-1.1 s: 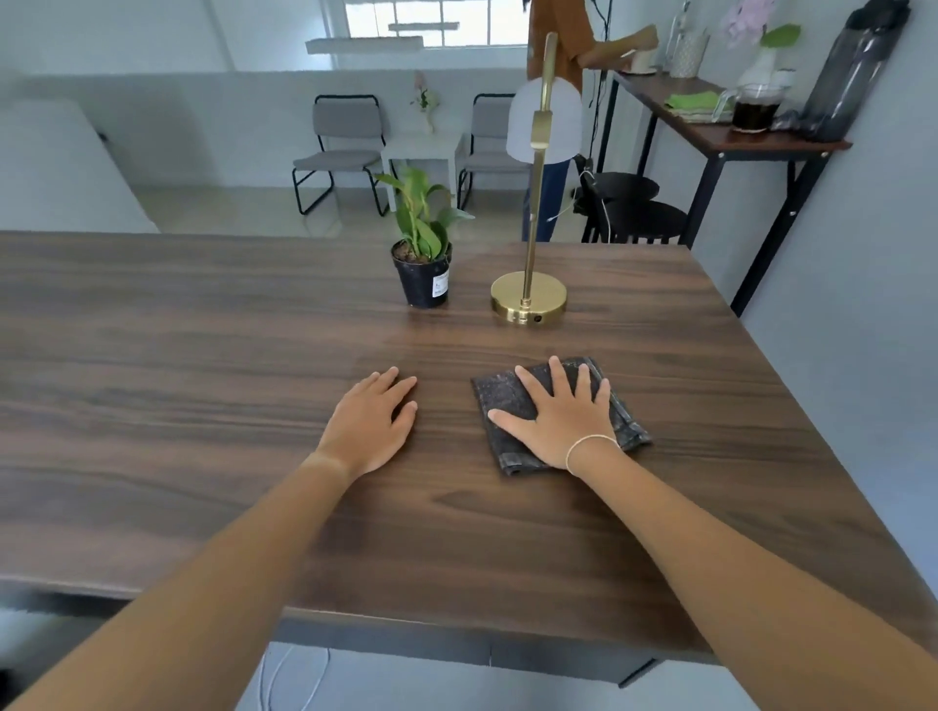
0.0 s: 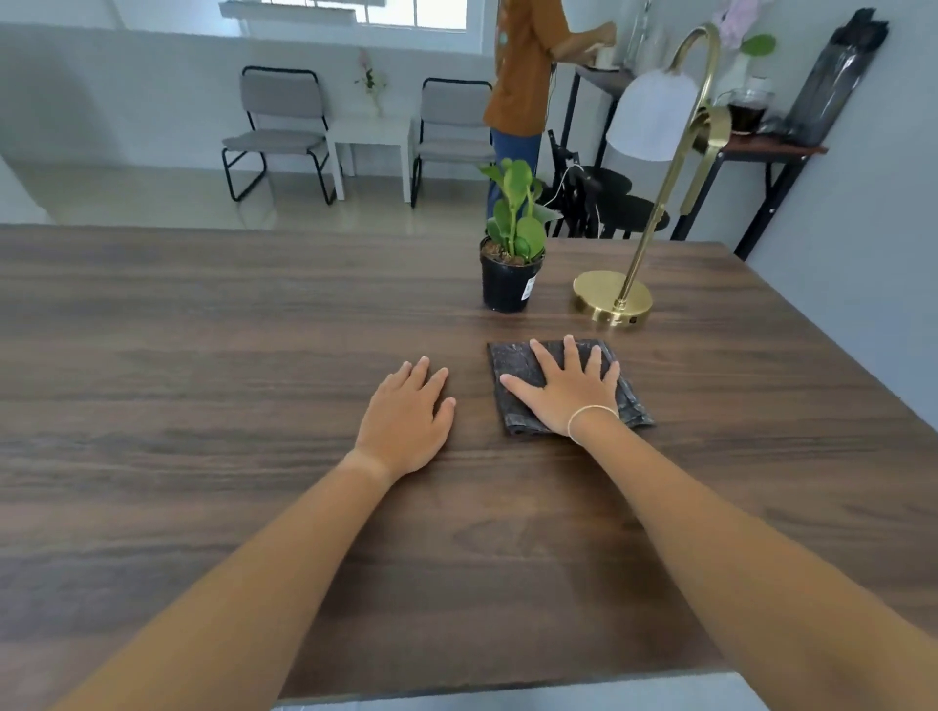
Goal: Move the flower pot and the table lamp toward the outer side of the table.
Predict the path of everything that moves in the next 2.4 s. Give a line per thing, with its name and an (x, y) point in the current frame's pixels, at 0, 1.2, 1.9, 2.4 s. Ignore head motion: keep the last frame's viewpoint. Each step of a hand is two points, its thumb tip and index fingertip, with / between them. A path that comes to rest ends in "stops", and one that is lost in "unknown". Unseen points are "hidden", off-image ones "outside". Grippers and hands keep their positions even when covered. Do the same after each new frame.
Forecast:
dark gray cleaning cloth: (566, 386) (920, 535) outside outside
left hand: (448, 393)/(443, 360) (601, 446)/(587, 404) (629, 432)/(601, 388) (631, 435)/(601, 391)
right hand: (502, 375)/(533, 339) (842, 505)/(869, 459) (925, 505)/(902, 442) (932, 535)/(904, 464)

